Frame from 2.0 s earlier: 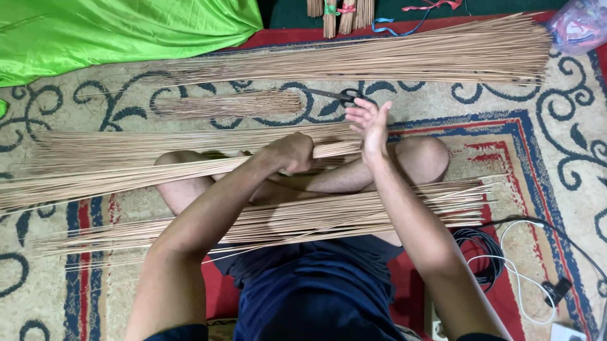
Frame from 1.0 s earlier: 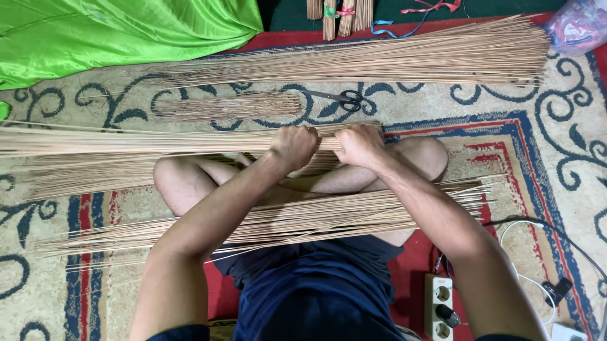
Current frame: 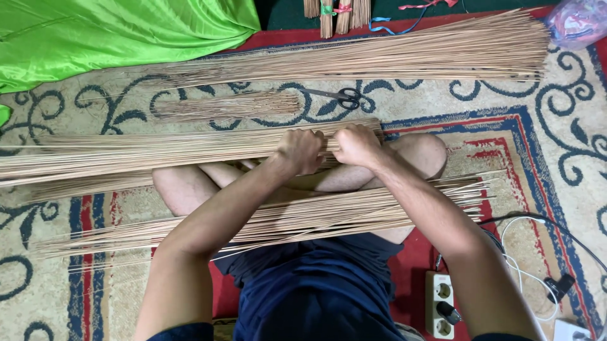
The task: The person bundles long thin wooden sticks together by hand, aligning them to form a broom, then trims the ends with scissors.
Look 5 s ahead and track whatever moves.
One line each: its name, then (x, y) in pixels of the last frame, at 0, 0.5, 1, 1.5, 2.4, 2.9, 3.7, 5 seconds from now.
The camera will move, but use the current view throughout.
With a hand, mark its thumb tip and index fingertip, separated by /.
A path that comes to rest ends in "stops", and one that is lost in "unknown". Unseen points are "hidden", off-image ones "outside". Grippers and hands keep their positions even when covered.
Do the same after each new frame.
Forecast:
bundle of long thin sticks: (175, 154) (178, 171) (175, 143) (177, 166) (176, 180) (177, 167) (181, 172) (179, 172)
left hand: (318, 164)/(310, 147) (321, 161)/(312, 160) (309, 155)/(303, 149) (316, 166)/(310, 166) (316, 170)/(304, 161) (298, 166)/(299, 165) (314, 158)/(308, 158) (295, 163)/(297, 163)
right hand: (337, 155)/(343, 150) (334, 144)/(347, 141) (331, 162)/(343, 158) (341, 144)/(346, 141) (333, 154)/(343, 149) (331, 168)/(333, 153) (342, 147)/(339, 138) (409, 94)/(367, 94)

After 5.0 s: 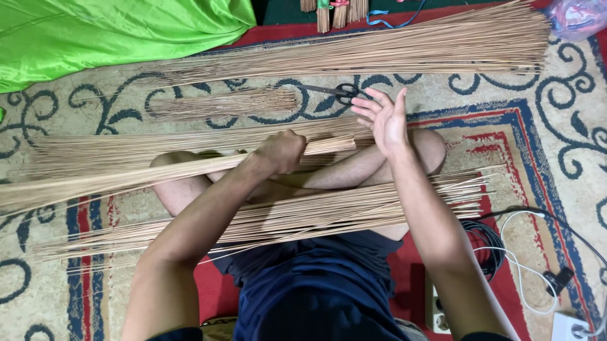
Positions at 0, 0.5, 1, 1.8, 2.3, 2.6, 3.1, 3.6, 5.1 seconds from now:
left hand: (293, 161)/(295, 161) (299, 159)/(302, 154) (308, 157)/(298, 153) (290, 162)/(288, 163) (277, 156)/(277, 156) (267, 157)/(267, 158) (270, 154)/(269, 157) (270, 155)/(269, 157) (304, 131)/(298, 129)
right hand: (408, 89)/(366, 89) (335, 169)/(334, 146) (337, 141)/(341, 138) (402, 85)/(362, 88) (355, 125)/(354, 120) (357, 134)/(355, 128) (355, 134)/(353, 134) (354, 138)/(353, 134) (365, 120)/(361, 110)

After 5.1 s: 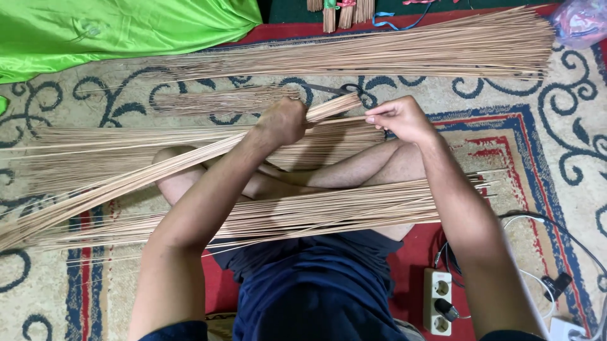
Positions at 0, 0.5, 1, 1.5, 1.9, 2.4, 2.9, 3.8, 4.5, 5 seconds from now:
bundle of long thin sticks: (185, 161) (189, 168) (187, 167) (187, 168) (188, 171) (188, 166) (183, 153) (177, 141) (182, 151) (176, 144)
a few thin sticks: (199, 137) (323, 127) (325, 122) (323, 120) (325, 119) hidden hidden hidden hidden hidden
left hand: (307, 130)/(301, 127) (311, 136)/(302, 139) (313, 141)/(292, 131) (310, 144)/(295, 135) (312, 135)/(295, 136) (320, 155)/(310, 152) (313, 158)/(305, 157) (308, 149)/(304, 146) (310, 153)/(309, 150) (306, 153)/(306, 153)
right hand: (368, 120)/(364, 110) (370, 116)/(376, 108) (356, 113)/(361, 106) (347, 112)/(355, 104) (348, 111)/(354, 105) (396, 83)/(352, 87) (414, 77)/(365, 78) (338, 157)/(343, 152) (336, 150)/(338, 135) (341, 156)/(348, 154)

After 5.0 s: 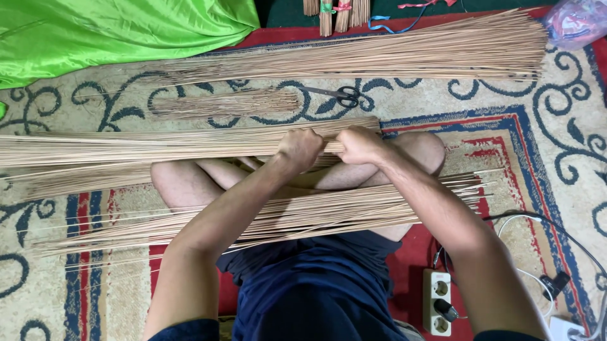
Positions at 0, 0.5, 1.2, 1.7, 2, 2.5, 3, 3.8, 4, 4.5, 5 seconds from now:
bundle of long thin sticks: (175, 147) (178, 157) (179, 158) (177, 149) (177, 170) (175, 157) (177, 156) (174, 169) (177, 166) (180, 168) (180, 173)
left hand: (305, 156)/(305, 156) (311, 152)/(309, 151) (316, 157)/(309, 157) (304, 152)/(306, 153) (312, 163)/(305, 161) (305, 159)/(304, 158) (319, 164)/(309, 158) (316, 165)/(306, 156) (311, 161)/(305, 161) (301, 159)/(300, 157) (296, 164)/(297, 164)
right hand: (339, 159)/(346, 156) (342, 141)/(345, 133) (344, 152)/(348, 141) (337, 163)/(348, 158) (342, 148)/(348, 144) (336, 164)/(341, 157) (339, 150)/(342, 136) (338, 155)/(341, 151) (338, 148)/(339, 144) (374, 102)/(338, 106) (402, 93)/(365, 92)

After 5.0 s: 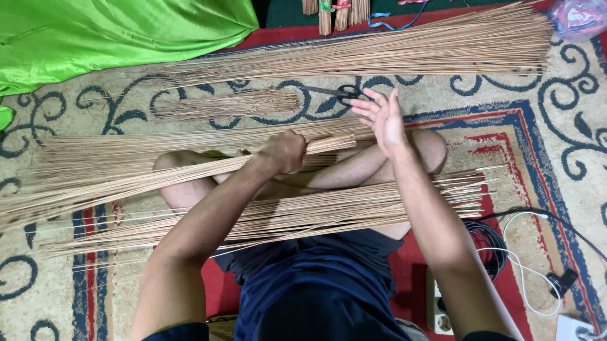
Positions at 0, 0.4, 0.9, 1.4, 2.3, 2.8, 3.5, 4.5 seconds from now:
bundle of long thin sticks: (180, 174) (182, 176) (202, 173) (199, 176) (190, 180) (194, 190) (193, 184) (197, 180)
bundle of long thin sticks: (283, 217) (283, 217) (283, 217) (283, 217) (274, 178) (245, 178) (220, 182) (201, 185)
left hand: (295, 163)/(297, 163) (307, 166)/(307, 164) (331, 172)/(330, 160) (305, 162)/(296, 152) (316, 169)/(303, 155) (309, 179)/(299, 171) (301, 180)/(292, 168) (301, 176)/(292, 160)
right hand: (399, 89)/(363, 89) (332, 174)/(329, 139) (370, 165)/(377, 158) (360, 211)/(365, 182) (330, 177)/(339, 176) (344, 171)/(347, 164) (340, 173)/(340, 162) (349, 165)/(351, 155)

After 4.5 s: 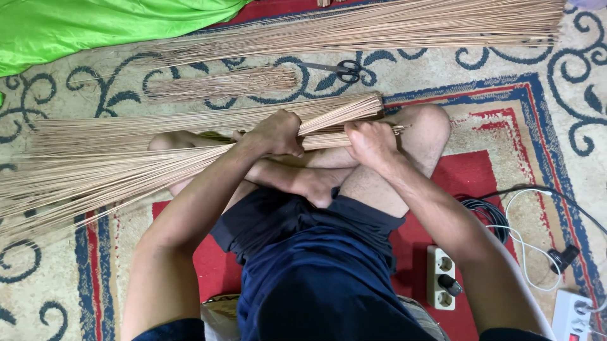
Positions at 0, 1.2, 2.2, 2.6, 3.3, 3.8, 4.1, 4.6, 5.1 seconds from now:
bundle of long thin sticks: (194, 162) (198, 158) (194, 152) (184, 147) stops
bundle of long thin sticks: (199, 168) (198, 165) (193, 159) (176, 160) stops
left hand: (301, 157)/(292, 140) (307, 153)/(301, 140) (301, 141)/(291, 132) (298, 128)/(286, 114) (294, 125)/(281, 116) (293, 128)/(283, 119) (295, 129)/(285, 120) (297, 136)/(288, 124) (295, 128)/(281, 119)
right hand: (350, 145)/(352, 135) (411, 93)/(353, 98) (398, 105)/(381, 102) (352, 99)/(359, 99) (348, 97)/(351, 100) (357, 96)/(356, 92) (355, 98)/(356, 99) (361, 106)/(361, 103) (362, 105)/(365, 85)

